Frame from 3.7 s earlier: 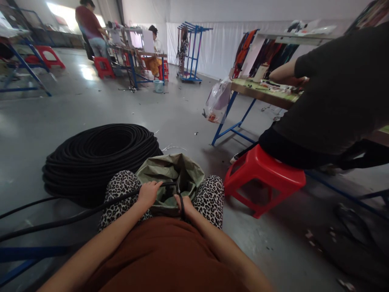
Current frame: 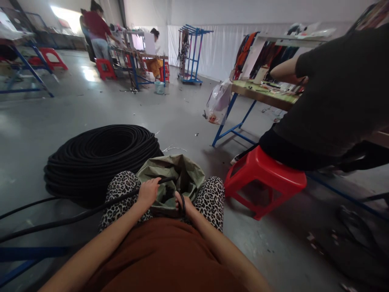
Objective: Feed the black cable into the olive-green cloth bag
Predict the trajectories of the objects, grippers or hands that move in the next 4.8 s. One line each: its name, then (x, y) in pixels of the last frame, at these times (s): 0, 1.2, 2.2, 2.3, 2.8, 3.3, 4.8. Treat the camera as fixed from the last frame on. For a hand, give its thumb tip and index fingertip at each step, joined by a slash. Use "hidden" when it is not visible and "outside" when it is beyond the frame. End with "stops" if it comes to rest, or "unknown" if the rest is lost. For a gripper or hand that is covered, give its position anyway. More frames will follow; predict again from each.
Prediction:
right hand: (174, 193)/(175, 202) (171, 194)/(173, 203) (173, 198)/(175, 208) stops

